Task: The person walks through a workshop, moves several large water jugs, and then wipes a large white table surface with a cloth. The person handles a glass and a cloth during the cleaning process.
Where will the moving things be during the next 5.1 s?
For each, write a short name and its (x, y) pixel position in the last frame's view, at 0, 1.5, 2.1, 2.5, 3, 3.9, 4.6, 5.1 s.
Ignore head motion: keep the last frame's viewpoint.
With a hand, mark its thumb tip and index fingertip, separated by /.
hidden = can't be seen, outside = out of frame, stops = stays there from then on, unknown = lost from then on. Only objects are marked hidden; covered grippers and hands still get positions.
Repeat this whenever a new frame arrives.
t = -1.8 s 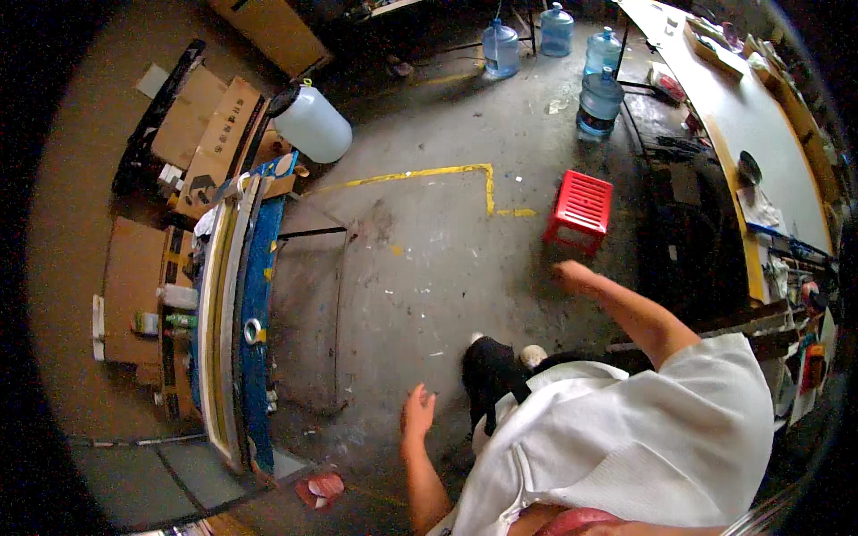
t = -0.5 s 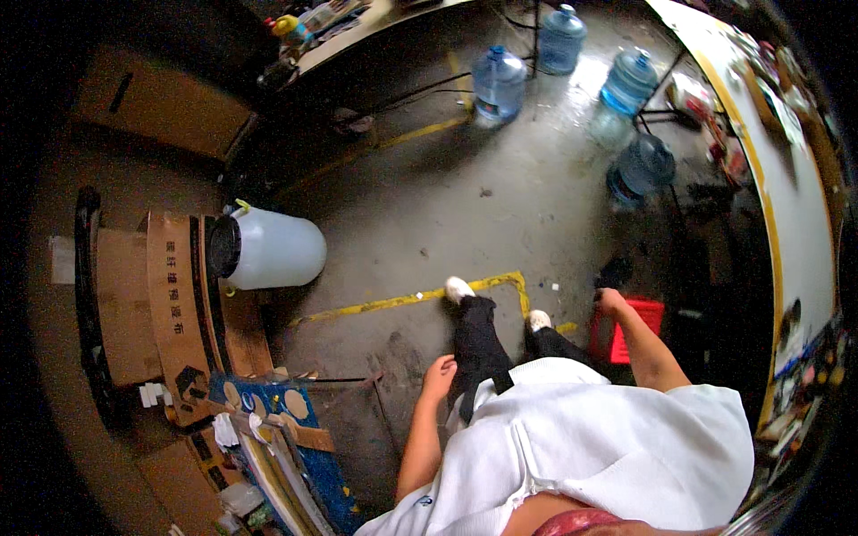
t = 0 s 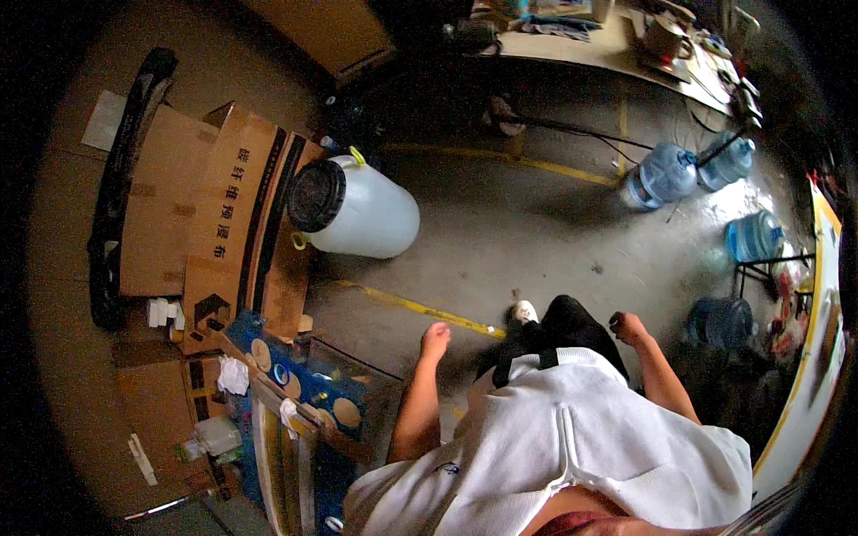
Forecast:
left hand: (447, 329)/(446, 325) (363, 48)/(364, 47) outside outside outside outside stops
right hand: (611, 329)/(613, 325) (412, 32)/(417, 34) outside unknown

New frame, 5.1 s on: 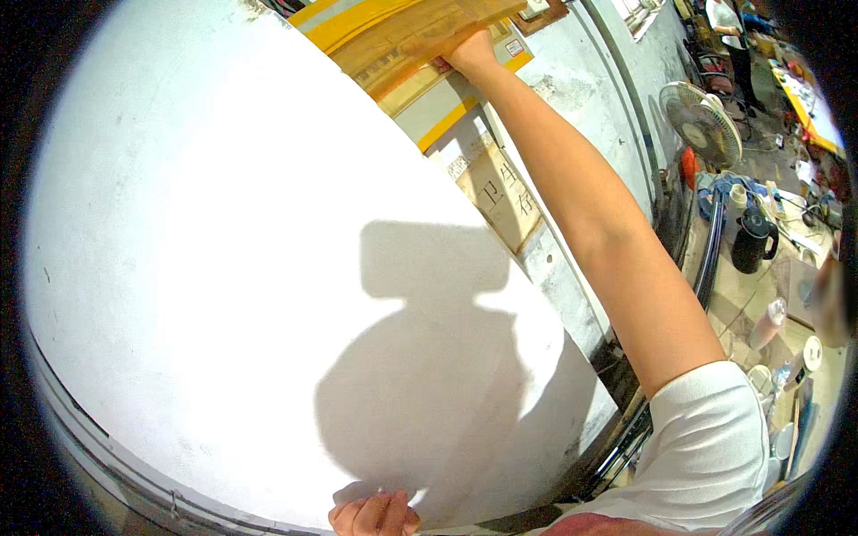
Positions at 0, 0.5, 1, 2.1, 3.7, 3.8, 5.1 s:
translucent amber breaker box cover: (416, 40) (419, 45) (410, 46) (405, 53) (443, 29) stops
left hand: (410, 502)/(389, 499) (396, 495)/(388, 500) (394, 504)/(383, 500) (385, 503)/(376, 493) (382, 475)/(392, 468) (390, 477)/(395, 467) unknown
right hand: (434, 12)/(426, 3) (427, 37)/(428, 38) (413, 42)/(424, 47) (409, 45)/(420, 50) unknown

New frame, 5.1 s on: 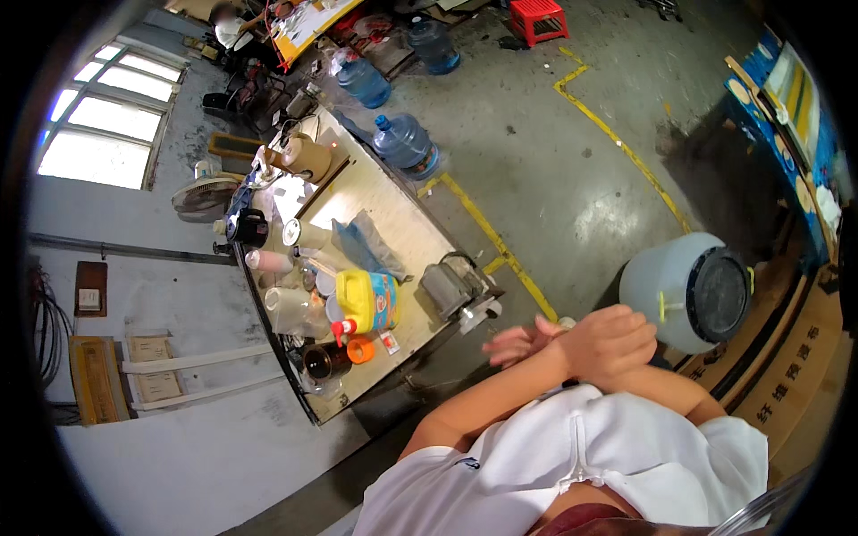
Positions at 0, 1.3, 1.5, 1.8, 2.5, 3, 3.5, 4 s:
left hand: (633, 346)/(641, 342) (483, 122)/(478, 119) (471, 120)/(466, 123) (482, 138)/(480, 142) (425, 64)/(425, 71) (526, 9)/(532, 12) (496, 14)/(499, 18) (510, 18)/(515, 23)
right hand: (537, 315)/(505, 345) (544, 82)/(543, 84) (536, 53)/(534, 53) (510, 31)/(508, 30) (438, 22)/(432, 23) (436, 29)/(432, 29) (436, 25)/(434, 24) (430, 34)/(426, 35)

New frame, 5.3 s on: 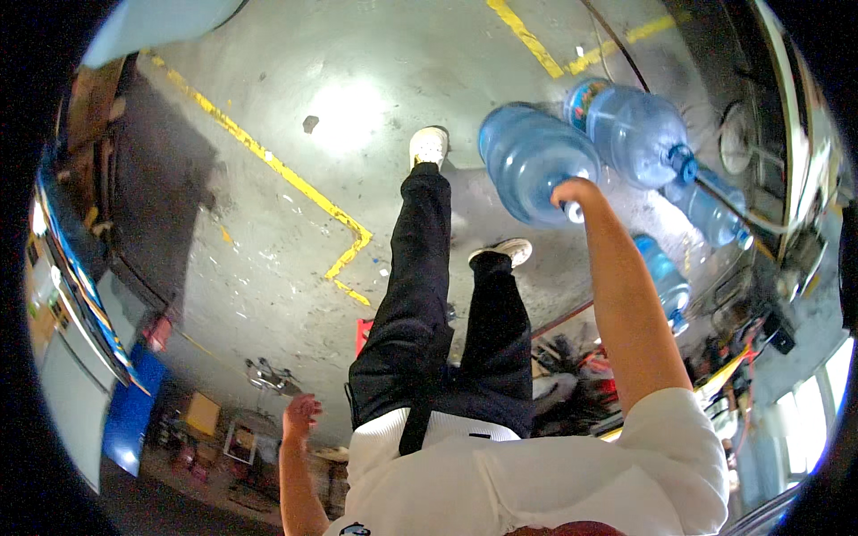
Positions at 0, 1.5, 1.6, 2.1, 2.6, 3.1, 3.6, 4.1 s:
dark blue water jug: (538, 163) (478, 55) (476, 46) outside outside outside stops
left hand: (310, 399)/(311, 396) (172, 212)/(187, 213) (159, 207)/(172, 206) (175, 197)/(188, 198) (190, 135)/(205, 136) (138, 49)/(148, 50) (218, 7)/(229, 6) (409, 128)/(419, 123)
right hand: (557, 205)/(561, 205) (484, 85)/(492, 91) (490, 69)/(499, 74) outside outside (475, 91)/(474, 106) (394, 242)/(397, 234) (340, 345)/(338, 342)

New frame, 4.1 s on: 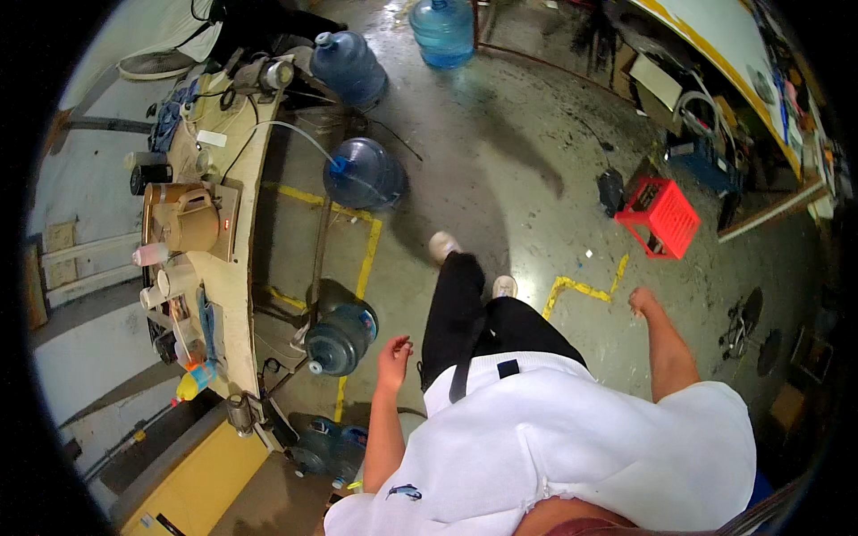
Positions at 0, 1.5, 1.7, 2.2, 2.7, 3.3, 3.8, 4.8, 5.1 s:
light blue water jug: (442, 31) (436, 30) (437, 32) (444, 33) (439, 39) (422, 77) (429, 133) (434, 152) (437, 150)
left hand: (405, 348)/(406, 341) (575, 253)/(578, 254) (558, 200)/(557, 203) (544, 152)/(543, 159) (544, 153)/(543, 158) (552, 221)/(550, 222) (593, 360)/(596, 361) (611, 470)/(609, 469) (589, 476)/(592, 475)
right hand: (625, 299)/(627, 299) (443, 13)/(441, 8) (451, 12)/(451, 6) (464, 9)/(464, 7) (459, 17)/(456, 17) (433, 50)/(428, 48) (445, 107)/(439, 103) (433, 137)/(428, 133) (447, 128)/(439, 122)

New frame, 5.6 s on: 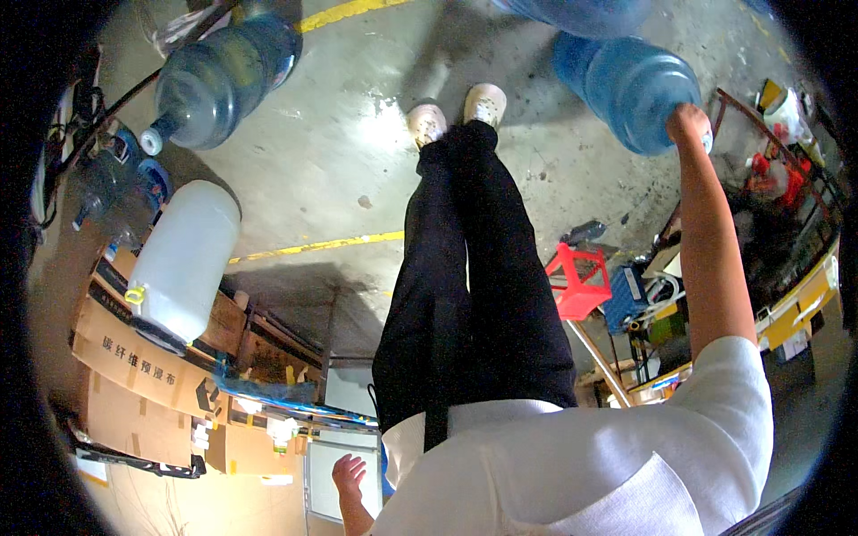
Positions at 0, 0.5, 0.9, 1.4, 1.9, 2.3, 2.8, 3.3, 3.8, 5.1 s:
light blue water jug: (633, 94) (623, 95) (559, 90) (485, 68) (382, 36) (341, 37) stops
left hand: (349, 462)/(351, 457) (334, 432)/(338, 428) (279, 409)/(283, 406) (290, 402)/(294, 398) (310, 398)/(316, 396) (277, 373)/(283, 372) (198, 291)/(203, 289) (229, 241)/(234, 232) (307, 212)/(308, 206) (571, 292)/(569, 282)
right hand: (677, 128)/(682, 115) (657, 139)/(662, 128) (606, 148)/(614, 133) (519, 111)/(532, 93) (407, 70)/(416, 58) (340, 70)/(356, 66) (407, 194)/(424, 178) (419, 360)/(420, 356) (462, 362)/(465, 352) (515, 365)/(513, 361)

